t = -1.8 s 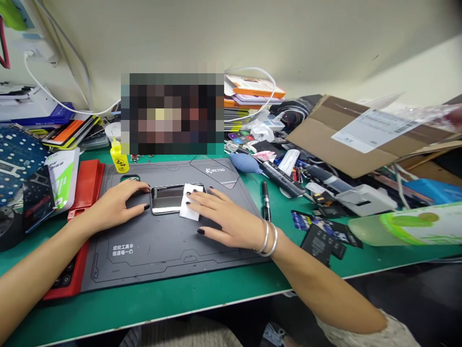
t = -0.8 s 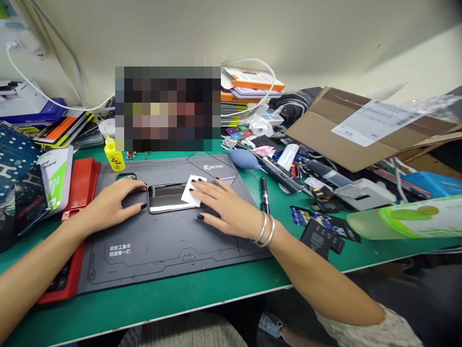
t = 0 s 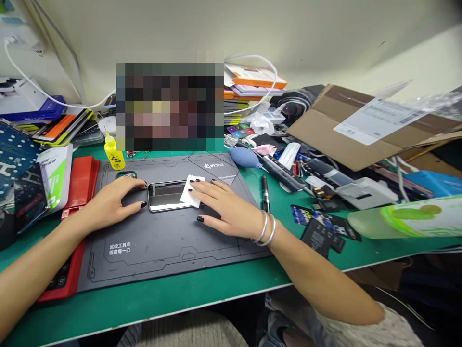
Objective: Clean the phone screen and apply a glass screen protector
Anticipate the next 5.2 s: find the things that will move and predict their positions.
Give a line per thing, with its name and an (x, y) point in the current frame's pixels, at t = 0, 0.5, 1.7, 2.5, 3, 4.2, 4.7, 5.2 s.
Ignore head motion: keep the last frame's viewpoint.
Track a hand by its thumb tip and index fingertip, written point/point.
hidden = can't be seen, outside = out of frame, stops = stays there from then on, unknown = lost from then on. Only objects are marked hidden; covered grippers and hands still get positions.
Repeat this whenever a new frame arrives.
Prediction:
white cleaning wipe: (192, 191) (193, 189) (192, 189) (190, 197) (196, 197) (196, 192) (193, 202) (196, 193)

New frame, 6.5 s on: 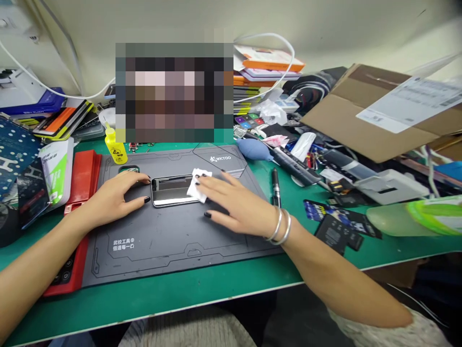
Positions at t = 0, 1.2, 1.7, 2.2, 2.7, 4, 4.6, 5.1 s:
white cleaning wipe: (199, 185) (196, 190) (129, 237) stops
left hand: (146, 198)/(148, 183) (146, 199)/(149, 183) (150, 207)/(152, 190) (149, 207)/(143, 205) (149, 213)/(145, 205) (149, 216)/(147, 205) (150, 233)/(158, 213) (152, 240)/(160, 220)
right hand: (206, 215)/(190, 194) (208, 214)/(191, 192) (216, 185)/(205, 169) (232, 173)/(233, 154) (228, 170)/(230, 155) (207, 197)/(201, 179) (205, 198)/(198, 182) (204, 200)/(198, 184)

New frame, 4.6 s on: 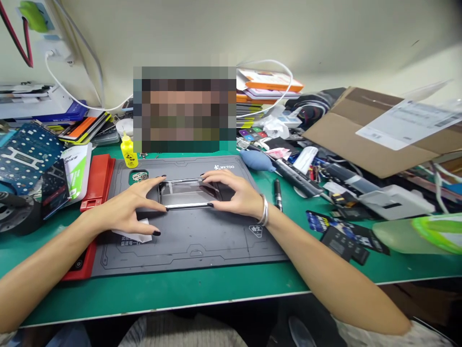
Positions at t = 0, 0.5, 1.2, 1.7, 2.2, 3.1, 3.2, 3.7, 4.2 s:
left hand: (157, 230)/(165, 212) (159, 236)/(167, 218) (162, 242)/(168, 221) (162, 242)/(168, 221) (161, 242)/(168, 222) (161, 242)/(167, 223) (162, 242)/(167, 223) (162, 242)/(168, 222) (161, 237)/(168, 219)
right hand: (210, 201)/(204, 185) (209, 203)/(204, 187) (209, 207)/(203, 183) (217, 205)/(208, 204) (219, 206)/(209, 216) (222, 205)/(211, 215) (222, 205)/(210, 211) (214, 209)/(203, 187) (215, 206)/(206, 182)

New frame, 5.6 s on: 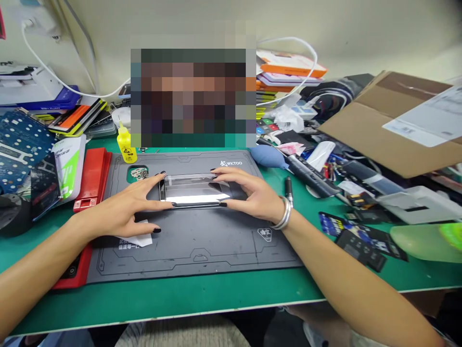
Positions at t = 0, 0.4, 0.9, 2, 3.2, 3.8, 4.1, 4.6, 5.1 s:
right hand: (219, 201)/(212, 183) (222, 200)/(214, 184) (221, 204)/(213, 188) (216, 203)/(209, 191) (215, 203)/(205, 189) (215, 203)/(207, 191) stops

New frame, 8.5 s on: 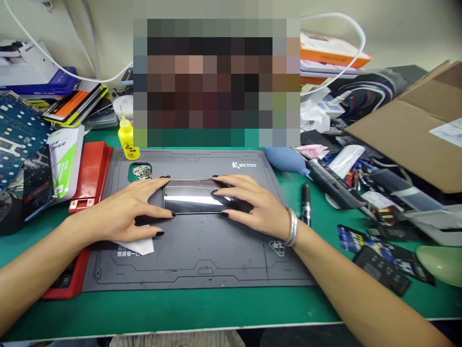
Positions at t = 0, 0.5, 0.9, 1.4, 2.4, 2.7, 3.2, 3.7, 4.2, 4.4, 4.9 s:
left hand: (157, 227)/(171, 218) (156, 228)/(171, 217) (157, 227)/(171, 217) (158, 228)/(172, 218) (157, 227)/(170, 217) (157, 227)/(170, 217) (157, 227)/(170, 217) (155, 224)/(171, 206) (157, 223)/(170, 199) (159, 225)/(172, 203) (166, 228)/(177, 201)
right hand: (224, 207)/(213, 196) (224, 207)/(213, 196) (224, 207)/(213, 197) (224, 207)/(214, 197) (222, 208)/(212, 200) (222, 208)/(211, 201) (222, 209)/(210, 201) (222, 214)/(217, 174) (222, 214)/(214, 191) (218, 218)/(212, 194) (204, 224)/(197, 196)

